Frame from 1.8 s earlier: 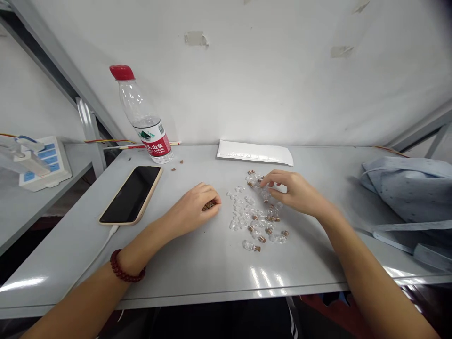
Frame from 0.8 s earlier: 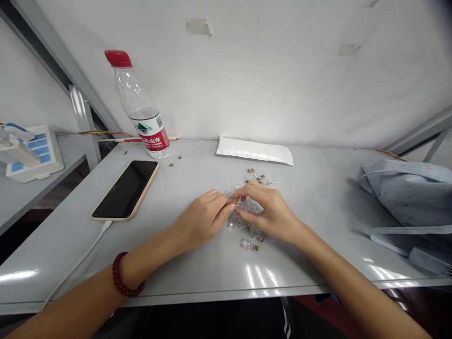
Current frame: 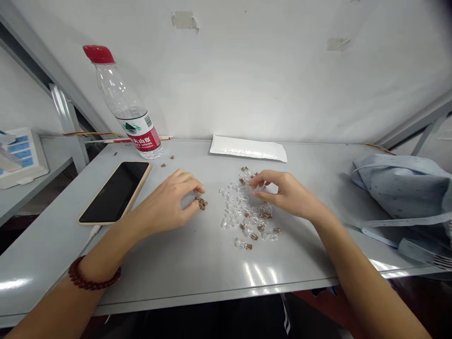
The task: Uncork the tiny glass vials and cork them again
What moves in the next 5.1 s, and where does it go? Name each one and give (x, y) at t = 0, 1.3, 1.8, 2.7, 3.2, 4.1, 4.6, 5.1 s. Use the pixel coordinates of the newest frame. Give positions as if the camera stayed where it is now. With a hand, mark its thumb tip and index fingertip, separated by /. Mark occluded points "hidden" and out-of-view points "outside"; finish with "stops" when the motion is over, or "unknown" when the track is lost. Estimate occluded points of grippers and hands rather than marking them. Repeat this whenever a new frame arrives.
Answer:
left hand: (198, 201)/(204, 199) (231, 215)/(220, 227) (215, 200)/(213, 215) (215, 209)/(220, 203) (207, 202)/(212, 207) (216, 208)/(213, 217) (197, 199)/(198, 202) (206, 210)/(215, 205)
right hand: (256, 193)/(250, 190) (231, 212)/(229, 217) (236, 208)/(233, 211) (248, 203)/(243, 205) (251, 229)/(246, 232) (242, 207)/(239, 208) (254, 204)/(247, 204) (256, 238)/(258, 247)

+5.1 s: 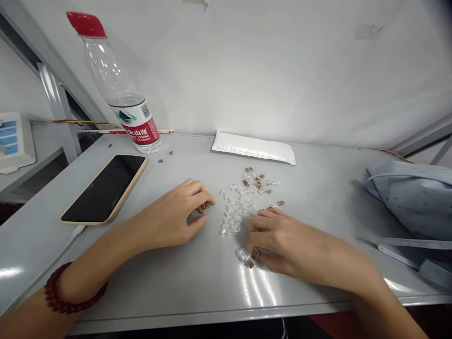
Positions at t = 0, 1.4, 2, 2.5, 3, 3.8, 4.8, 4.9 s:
tiny glass vial: (244, 257) (244, 257) (243, 264) (238, 236) (235, 221) hidden hidden hidden
left hand: (204, 214)/(215, 209) (197, 203)/(200, 202) (216, 212)/(214, 205) (200, 168)/(216, 191) (231, 224)/(225, 232) (198, 217)/(210, 215) (207, 220)/(219, 223) (218, 225)/(226, 227)
right hand: (260, 250)/(262, 262) (252, 206)/(244, 207) (261, 263)/(239, 286) (241, 246)/(233, 244) (237, 229)/(231, 224) (255, 227)/(248, 228) (269, 241)/(265, 245) (261, 238)/(255, 241)

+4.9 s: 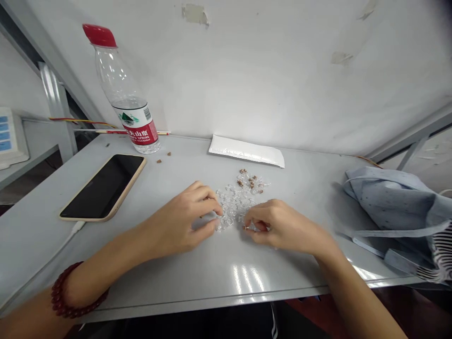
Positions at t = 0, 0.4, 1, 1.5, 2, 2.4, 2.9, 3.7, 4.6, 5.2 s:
tiny glass vial: (248, 227) (232, 226) (248, 221) hidden hidden hidden hidden hidden hidden hidden
tiny glass vial: hidden hidden hidden (263, 219) (264, 224) (239, 226) hidden hidden hidden hidden
left hand: (215, 219)/(222, 221) (225, 226)/(217, 240) (205, 215)/(213, 213) (207, 207)/(205, 214) (211, 206)/(212, 207) (230, 227)/(236, 224) (228, 230)/(224, 239) (207, 217)/(213, 220) (206, 212)/(213, 210) (207, 205)/(211, 208)
right hand: (254, 232)/(248, 235) (240, 230)/(236, 230) (251, 224)/(246, 226) (270, 226)/(269, 228) (272, 234)/(266, 235) (247, 238)/(244, 234) (249, 244)/(246, 246) (264, 214)/(263, 213) (252, 216)/(245, 214) (252, 208)/(243, 201)

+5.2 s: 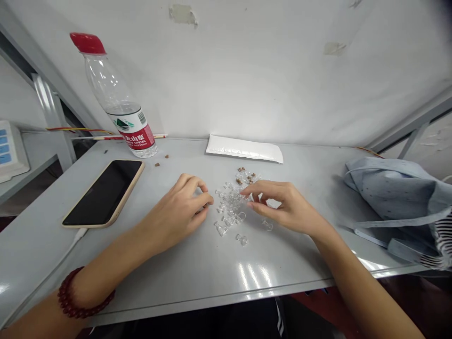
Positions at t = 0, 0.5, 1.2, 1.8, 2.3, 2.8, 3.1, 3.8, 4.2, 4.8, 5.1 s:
tiny glass vial: (249, 199) (235, 213) (252, 220) hidden hidden hidden hidden hidden hidden hidden hidden
tiny glass vial: hidden hidden hidden hidden hidden (254, 212) (253, 209) (235, 218) (256, 201) hidden hidden
left hand: (206, 205)/(211, 208) (230, 220)/(227, 220) (206, 208)/(205, 212) (214, 223)/(219, 216) (206, 213)/(209, 218) (207, 206)/(209, 208) (207, 206)/(210, 207) (231, 225)/(232, 225) (212, 210)/(212, 217) (205, 214)/(212, 208) (207, 209)/(209, 210)
right hand: (250, 205)/(242, 200) (239, 217)/(237, 212) (252, 222)/(257, 225) (262, 221)/(271, 224) (266, 205)/(267, 209) (258, 217)/(251, 213) (258, 214)/(246, 209) (235, 222)/(238, 216) (255, 202)/(258, 204) (266, 230)/(268, 223) (272, 240)/(269, 237)

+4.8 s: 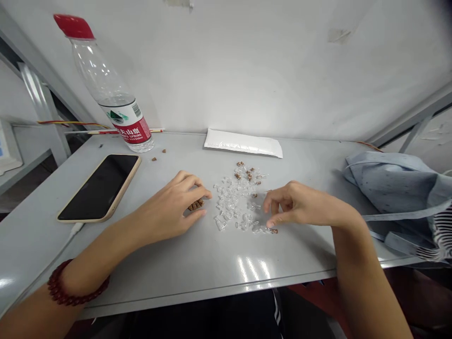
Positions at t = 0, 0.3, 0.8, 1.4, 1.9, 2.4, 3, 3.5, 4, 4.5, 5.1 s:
tiny glass vial: (270, 229) (267, 227) (259, 207) (231, 212) (228, 212) (240, 202) hidden hidden hidden hidden hidden
left hand: (202, 208)/(209, 202) (205, 203)/(207, 204) (204, 203)/(207, 206) (231, 218)/(231, 226) (230, 214)/(229, 225) (206, 191)/(208, 197) (192, 211)/(211, 203) (210, 201)/(204, 205) (213, 198)/(213, 198) (230, 215)/(231, 219) (219, 199)/(221, 211)
right hand: (264, 224)/(266, 217) (270, 234)/(267, 231) (267, 213)/(265, 215) (238, 215)/(237, 212) (230, 219)/(231, 218) (244, 206)/(245, 206) (249, 207)/(245, 205) (260, 199)/(255, 197) (256, 196)/(243, 185) (238, 210)/(237, 209) (233, 205)/(234, 209)

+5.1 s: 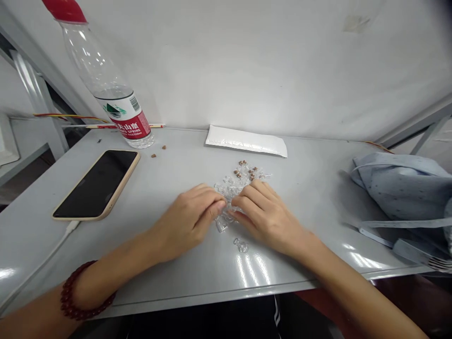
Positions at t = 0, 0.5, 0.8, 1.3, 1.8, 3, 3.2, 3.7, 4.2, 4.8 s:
tiny glass vial: hidden hidden (267, 180) (263, 186) (262, 180) (263, 178) (263, 180) (262, 187) (257, 181) (266, 171)
left hand: (220, 201)/(221, 213) (194, 202)/(208, 203) (211, 210)/(212, 208) (213, 206)/(204, 213) (208, 201)/(213, 205) (197, 202)/(202, 205) (198, 206)/(205, 207) (201, 202)/(198, 211) (202, 191)/(196, 206) (200, 179)/(202, 190)
right hand: (234, 207)/(235, 211) (257, 198)/(256, 202) (273, 190)/(268, 189) (270, 196)/(264, 194) (268, 185)/(267, 186) (269, 178)/(268, 182) (269, 185)/(268, 189) (267, 194)/(263, 192) (263, 185)/(254, 183) (270, 175)/(266, 169)

